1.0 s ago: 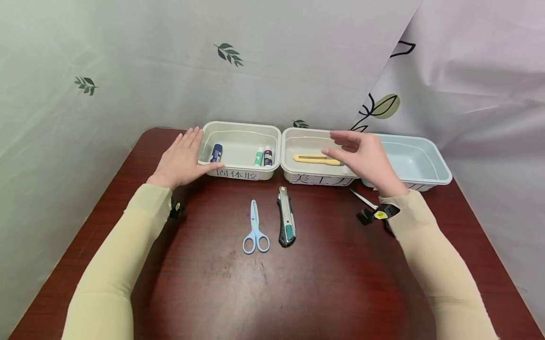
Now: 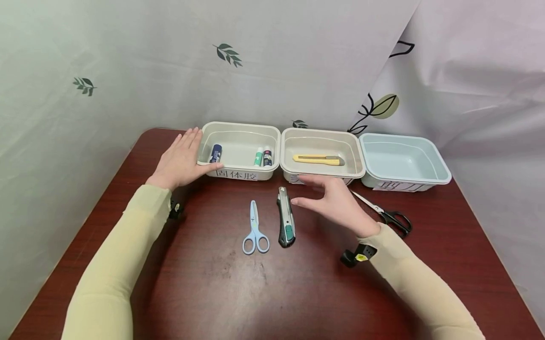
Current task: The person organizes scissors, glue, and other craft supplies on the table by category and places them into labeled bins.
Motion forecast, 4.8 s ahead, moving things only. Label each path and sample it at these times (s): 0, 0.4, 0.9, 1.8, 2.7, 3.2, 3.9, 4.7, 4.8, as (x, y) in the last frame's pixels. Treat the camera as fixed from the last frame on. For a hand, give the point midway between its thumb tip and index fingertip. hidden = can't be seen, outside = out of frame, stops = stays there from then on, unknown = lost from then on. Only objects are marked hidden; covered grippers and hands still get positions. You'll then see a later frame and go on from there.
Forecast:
silver and green utility knife: (286, 216) (286, 216) (286, 216) (283, 216) (284, 208) (284, 208) (284, 208) (294, 197) (296, 195)
right hand: (293, 190) (288, 198) (282, 208) (276, 214) (286, 213) (286, 216) (288, 215) (299, 204) (301, 201)

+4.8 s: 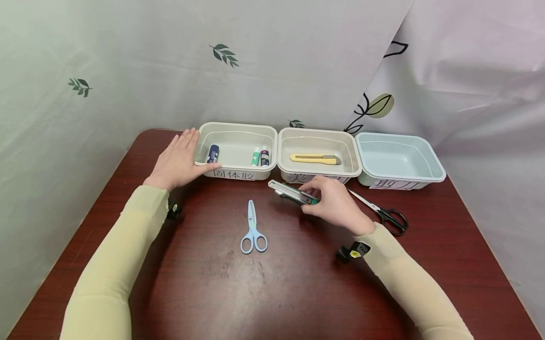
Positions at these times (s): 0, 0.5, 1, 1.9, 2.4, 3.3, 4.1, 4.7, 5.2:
silver and green utility knife: (294, 194) (312, 167) (327, 138) (315, 148) (311, 161) stops
right hand: (299, 200) (317, 173) (330, 142) (315, 148) (312, 163) (316, 142) (334, 134) (348, 146) (358, 164)

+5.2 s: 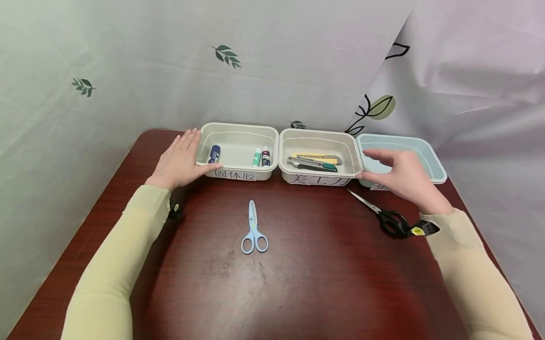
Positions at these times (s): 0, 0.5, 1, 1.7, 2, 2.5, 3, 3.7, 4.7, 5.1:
black-handled scissors: (381, 212) (381, 212) (381, 212) (381, 212) (380, 212) (379, 213) (379, 212) (372, 209) (397, 165) (410, 146)
right hand: (359, 165) (362, 184) (369, 197) (379, 210) (380, 214) (384, 221) (386, 223) (377, 220) (400, 176) (412, 155)

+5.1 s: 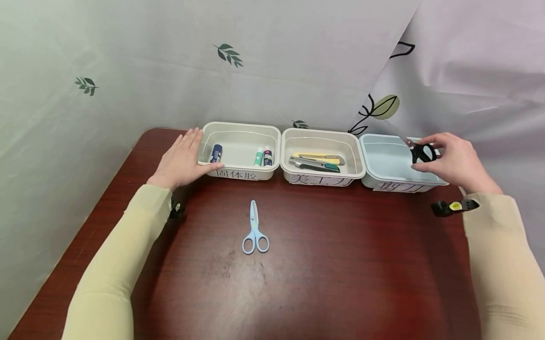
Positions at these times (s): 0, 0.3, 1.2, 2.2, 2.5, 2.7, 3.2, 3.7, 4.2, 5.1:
black-handled scissors: (414, 147) (410, 152) (397, 171) stops
right hand: (416, 156) (415, 159) (405, 152) (403, 138) (389, 144) (372, 152) (321, 184) (285, 214) (262, 231) (242, 239)

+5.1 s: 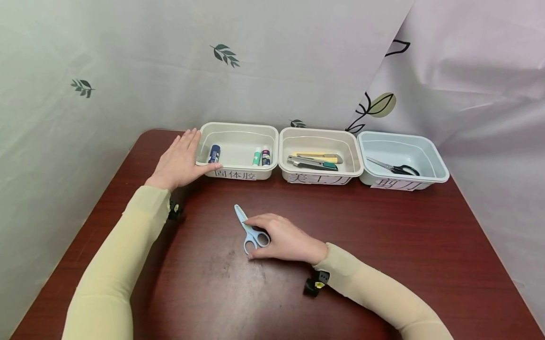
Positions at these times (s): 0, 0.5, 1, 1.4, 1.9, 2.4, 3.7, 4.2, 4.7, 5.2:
light blue scissors: (250, 231) (248, 231) (251, 225) (251, 225) (262, 226) (276, 225) (315, 187) (351, 165) (392, 151) hidden
right hand: (241, 239) (241, 241) (250, 233) (254, 228) (266, 232) (281, 232) (320, 194) (357, 174) (398, 160) unknown

